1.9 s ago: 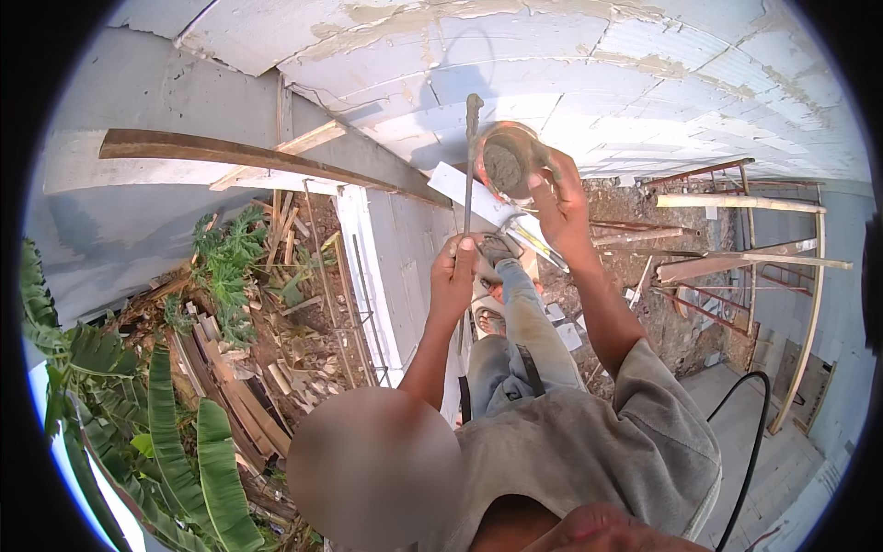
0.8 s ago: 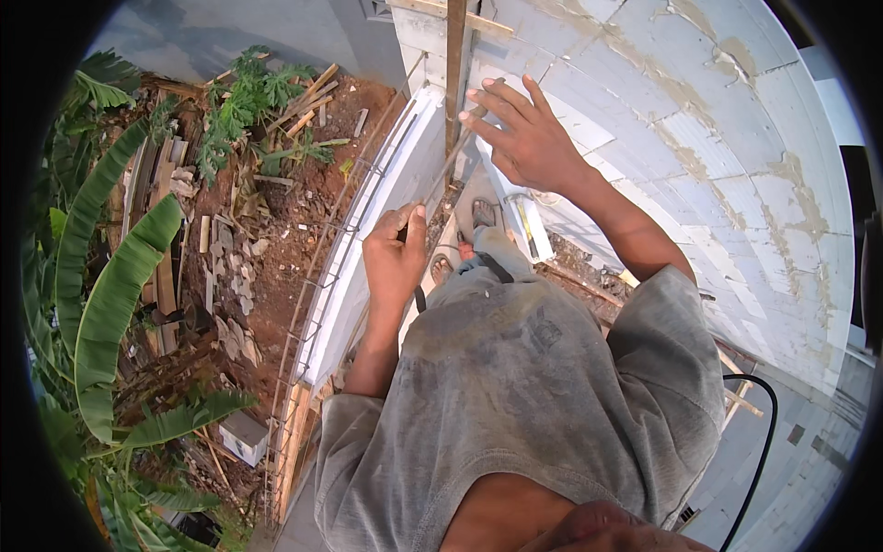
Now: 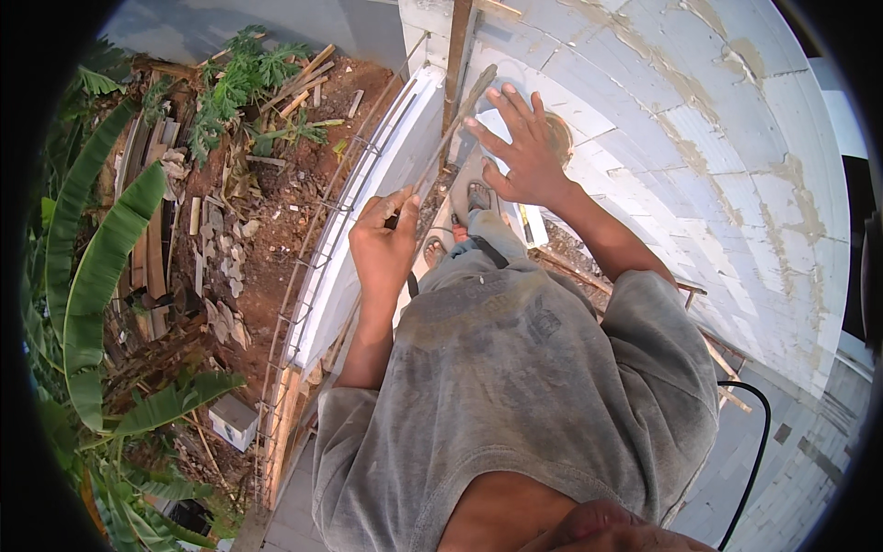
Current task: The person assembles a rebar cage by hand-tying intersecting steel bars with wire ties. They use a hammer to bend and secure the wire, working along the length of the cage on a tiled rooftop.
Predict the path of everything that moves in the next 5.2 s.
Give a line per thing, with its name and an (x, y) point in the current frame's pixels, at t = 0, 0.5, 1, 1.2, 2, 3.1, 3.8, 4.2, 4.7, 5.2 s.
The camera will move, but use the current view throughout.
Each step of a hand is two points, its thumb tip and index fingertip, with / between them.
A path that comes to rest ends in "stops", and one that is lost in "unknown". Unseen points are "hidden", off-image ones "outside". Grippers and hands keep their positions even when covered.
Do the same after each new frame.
short steel rebar rod: (435, 159) (428, 169) (431, 168) (427, 171) (430, 181) (433, 184) (421, 193) (410, 201) (397, 256) (419, 256)
left hand: (412, 202)/(406, 189) (408, 205)/(402, 193) (411, 208)/(405, 199) (410, 207)/(407, 202) (416, 206)/(423, 215) (416, 211)/(433, 222) (426, 203)/(433, 222) (409, 214)/(421, 230) (400, 265)/(411, 275) (428, 268)/(441, 272)
right hand: (490, 159)/(464, 120) (509, 133)/(478, 98) (485, 150)/(463, 107) (479, 162)/(469, 116) (468, 179)/(442, 146) (465, 127)/(470, 82) (452, 180)/(459, 140) (479, 187)/(486, 159) (425, 85)/(431, 85) (411, 97)/(421, 90)

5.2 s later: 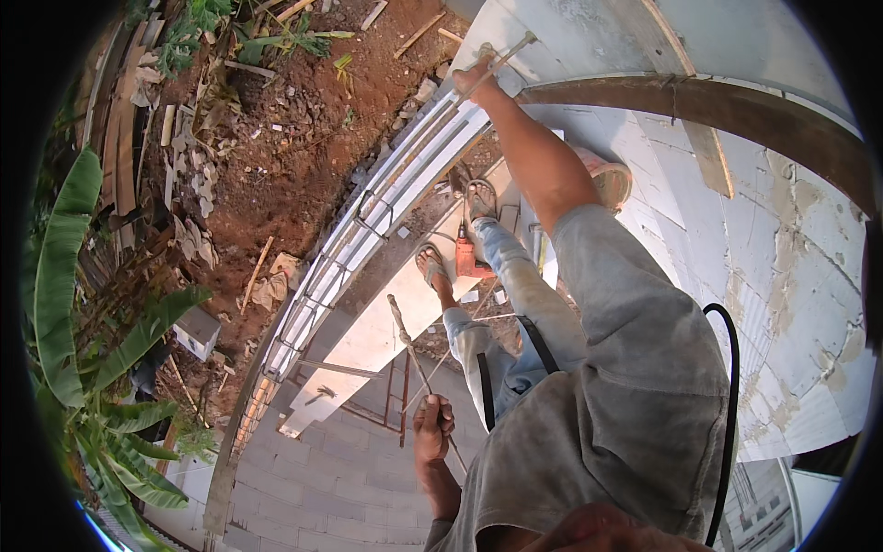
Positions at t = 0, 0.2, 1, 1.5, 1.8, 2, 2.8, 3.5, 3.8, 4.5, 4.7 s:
short steel rebar rod: (422, 375) (424, 372) (417, 368) (413, 367) (421, 329) (439, 290) (371, 293) (402, 211) (437, 169) stops
left hand: (431, 398)/(444, 404) (432, 392)/(444, 398) (424, 384)/(435, 390) (419, 383)/(432, 389) (421, 359)/(427, 352) (433, 320)/(430, 308) (369, 317)/(366, 312) (384, 244)/(377, 237) (389, 261)/(374, 251) (348, 239)/(366, 226) (355, 232)/(366, 222)
right hand: (454, 80)/(470, 68) (461, 77)/(488, 71) (453, 82)/(489, 54) (477, 91)/(493, 68) (510, 163)/(515, 138) (460, 289)/(454, 288) (385, 262)/(389, 266) (401, 184)/(404, 187) (440, 145)/(438, 145) (465, 136)/(458, 127) (466, 138)/(458, 125)

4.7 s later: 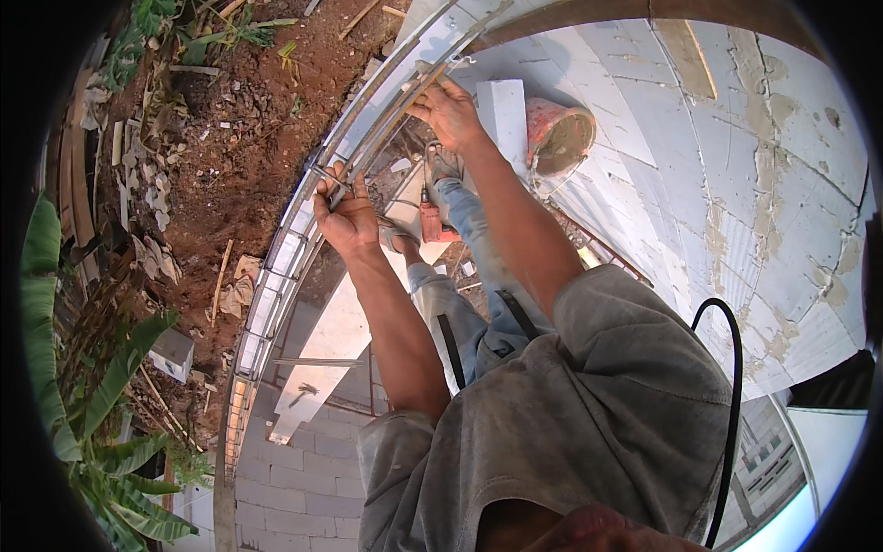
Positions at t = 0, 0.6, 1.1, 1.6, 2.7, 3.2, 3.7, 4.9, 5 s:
short steel rebar rod: (390, 119) (395, 113) (395, 110) (397, 103) (401, 97) (401, 99) (403, 93) (383, 132) (386, 129)
left hand: (312, 197)/(324, 184) (314, 192)/(324, 183) (311, 191)/(327, 180) (308, 201)/(321, 199) (307, 204)/(314, 201) (310, 204)/(318, 201) (317, 194)/(323, 193) (340, 198)/(330, 187) (344, 199)/(336, 188)
right hand: (424, 81)/(415, 70) (428, 83)/(418, 70) (435, 72)/(421, 67) (425, 60)/(421, 64) (423, 63)/(416, 65) (427, 62)/(421, 64) (434, 53)/(428, 51) (399, 95)/(393, 95) (403, 98)/(398, 96)

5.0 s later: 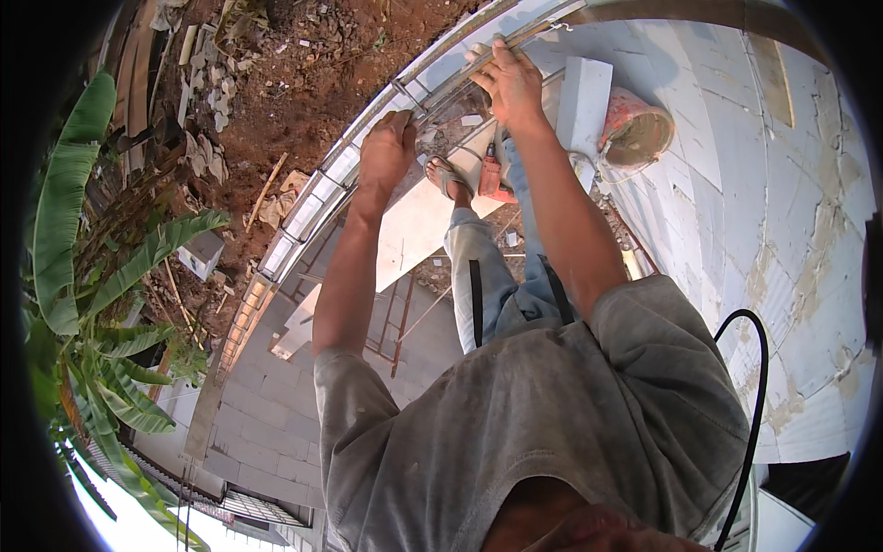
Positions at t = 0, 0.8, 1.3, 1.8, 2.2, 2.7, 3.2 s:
short steel rebar rod: (472, 69) (495, 29) (427, 28) (386, 64) (403, 71) (409, 78) (428, 27)
claw hammer: (572, 171) (572, 171) (573, 172) (558, 171) (375, 192) (378, 186) (366, 176)
left hand: (414, 124)/(409, 113) (432, 91)/(404, 97) (398, 82)/(355, 93) (391, 97)/(361, 96) (405, 105)/(375, 105) (405, 107)/(375, 105) (386, 90)/(355, 99)
right hand: (496, 44)/(491, 41) (566, 210)/(562, 212) (564, 189)/(576, 186) (545, 182)/(555, 185) (389, 207)/(394, 199) (393, 205)/(397, 195) (381, 193)/(386, 189)

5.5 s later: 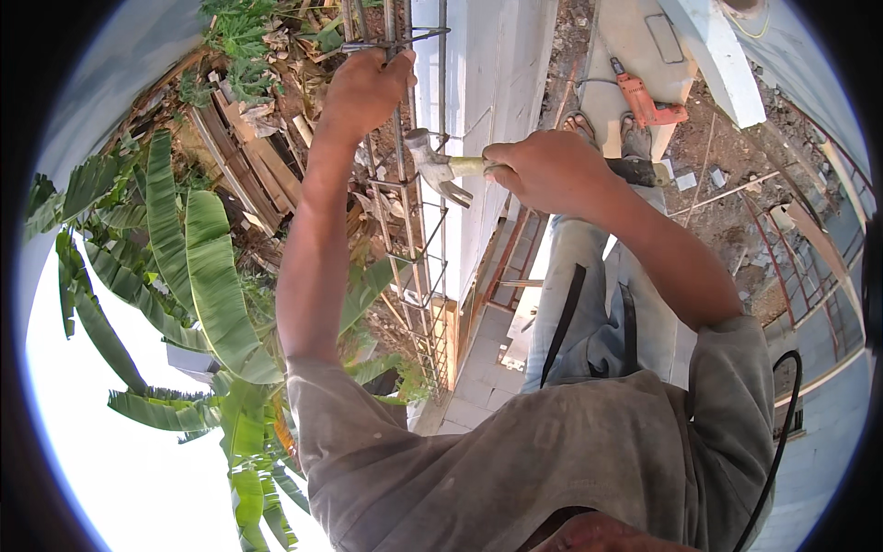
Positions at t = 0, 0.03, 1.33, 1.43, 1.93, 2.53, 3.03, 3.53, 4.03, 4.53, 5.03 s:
short steel rebar rod: (390, 25) (388, 26) (396, 21) (395, 19) (395, 23) (396, 23) (397, 24) (398, 23) outside (408, 27) (408, 27)
claw hammer: (480, 166) (488, 176) (478, 126) (482, 166) (478, 137) (486, 156) (479, 127) (476, 116) (557, 161) (569, 155) (524, 126)
left hand: (407, 54)/(391, 81) (407, 53)/(391, 80) (419, 48)/(387, 57) (419, 45)/(389, 57) (417, 47)/(388, 59) (419, 45)/(393, 58) (424, 41)/(390, 53) (419, 43)/(391, 59) (428, 49)/(416, 60) (426, 95)/(405, 91) (431, 171)/(386, 154)
right hand: (500, 163)/(508, 160) (502, 169)/(512, 165) (499, 158)/(505, 155) (498, 170)/(502, 164) (496, 158)/(500, 150) (505, 159)/(503, 150) (504, 160)/(503, 152) (501, 151)/(507, 147) (545, 177)/(552, 176) (565, 173)/(574, 165) (534, 145)/(544, 128)

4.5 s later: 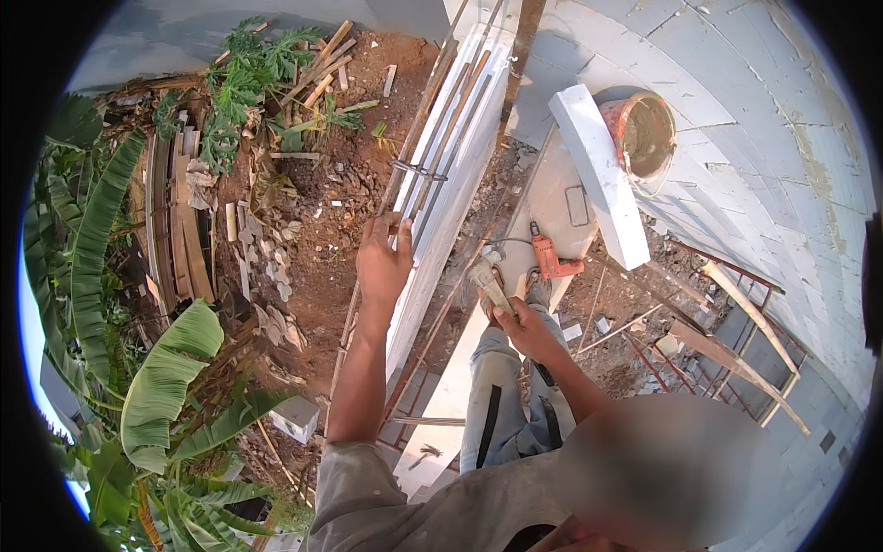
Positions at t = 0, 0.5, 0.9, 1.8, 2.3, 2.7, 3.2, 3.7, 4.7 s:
claw hammer: (499, 298) (472, 271) (458, 313) (453, 345) (450, 248) (451, 302) (455, 316) (455, 347) (478, 351)
left hand: (412, 228)/(392, 220) (388, 294)/(352, 269) (378, 302)/(346, 273) (372, 313)/(337, 274) stops
right hand: (497, 311)/(500, 307) (479, 286)/(486, 274) (467, 307)/(473, 299) (465, 338)/(465, 327) (468, 353)/(469, 344) (469, 333)/(474, 326) (464, 339)/(463, 329) (472, 342)/(469, 334) (482, 341)/(478, 328)

